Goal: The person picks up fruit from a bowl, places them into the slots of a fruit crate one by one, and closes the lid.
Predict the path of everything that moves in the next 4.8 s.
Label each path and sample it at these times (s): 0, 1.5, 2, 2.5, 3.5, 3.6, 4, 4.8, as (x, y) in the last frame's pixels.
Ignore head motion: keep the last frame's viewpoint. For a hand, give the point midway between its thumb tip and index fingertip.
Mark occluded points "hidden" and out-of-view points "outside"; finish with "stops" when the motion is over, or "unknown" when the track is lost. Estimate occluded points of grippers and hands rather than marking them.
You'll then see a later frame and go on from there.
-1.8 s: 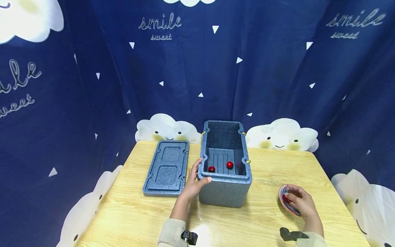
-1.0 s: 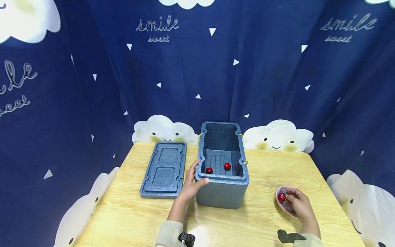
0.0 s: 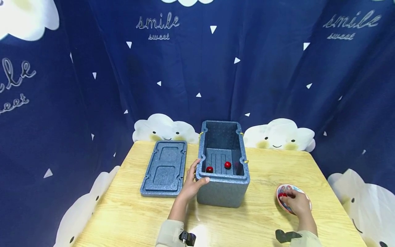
red cherry: (282, 196) (282, 185) (278, 178) (269, 169) (254, 155) (253, 155) (246, 153) (226, 154)
right hand: (285, 195) (282, 184) (278, 176) (270, 168) (255, 156) (254, 155) (248, 153) (228, 154)

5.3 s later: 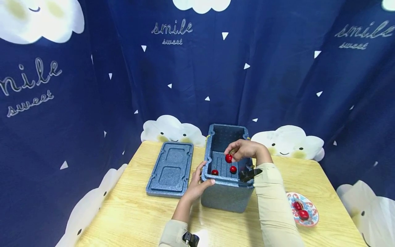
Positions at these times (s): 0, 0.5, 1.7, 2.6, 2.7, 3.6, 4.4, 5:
red cherry: (229, 158) (224, 176) stops
red cherry: (298, 206) (298, 206) (298, 206) (298, 206) (298, 206) (295, 206) (288, 203) (293, 202)
right hand: (231, 158) (241, 161) (277, 177) (297, 196) (297, 197) (295, 199) (291, 202) (294, 201)

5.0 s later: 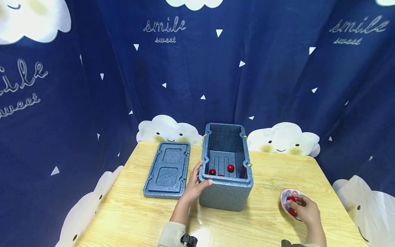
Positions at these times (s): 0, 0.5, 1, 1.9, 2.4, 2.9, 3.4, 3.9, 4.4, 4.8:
red cherry: (291, 200) (294, 191) (287, 179) (267, 159) (254, 150) (242, 146) (231, 152) (227, 155) hidden hidden
right hand: (292, 198) (294, 189) (288, 177) (267, 157) (255, 149) (242, 146) (231, 151) (229, 153) (249, 155) (262, 164)

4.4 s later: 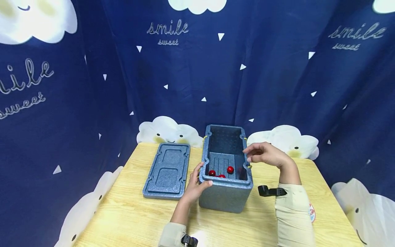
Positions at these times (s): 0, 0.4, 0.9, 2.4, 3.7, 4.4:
red cherry: (291, 212) (291, 212) (291, 212) (286, 206) (277, 173) (248, 154)
right hand: (249, 157) (262, 165) (278, 179) (288, 205) (279, 173) (250, 156)

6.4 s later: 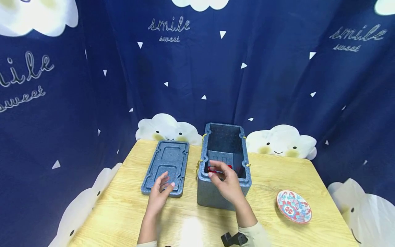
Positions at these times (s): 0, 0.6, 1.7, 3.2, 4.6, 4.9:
blue-gray foam crate lid: (167, 167) (167, 167) (167, 168) (159, 155) (206, 142) (218, 140)
left hand: (172, 178) (153, 174) (151, 171) (139, 167) (190, 152) (200, 150)
right hand: (211, 168) (179, 168) (182, 181) (185, 175) (232, 162) (243, 160)

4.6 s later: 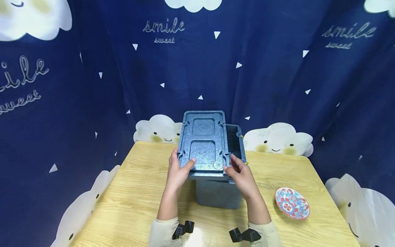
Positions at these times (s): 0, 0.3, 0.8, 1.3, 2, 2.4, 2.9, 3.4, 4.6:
blue-gray foam crate lid: (203, 141) (215, 139) (229, 136) (230, 130) (230, 116) (233, 116) (233, 118) (233, 120) (233, 140)
left hand: (187, 152) (197, 149) (206, 144) (211, 142) (206, 131) (207, 130) (207, 131) (202, 129) (199, 133)
right hand: (229, 160) (240, 159) (251, 156) (253, 153) (254, 141) (258, 136) (263, 132) (264, 132) (269, 138)

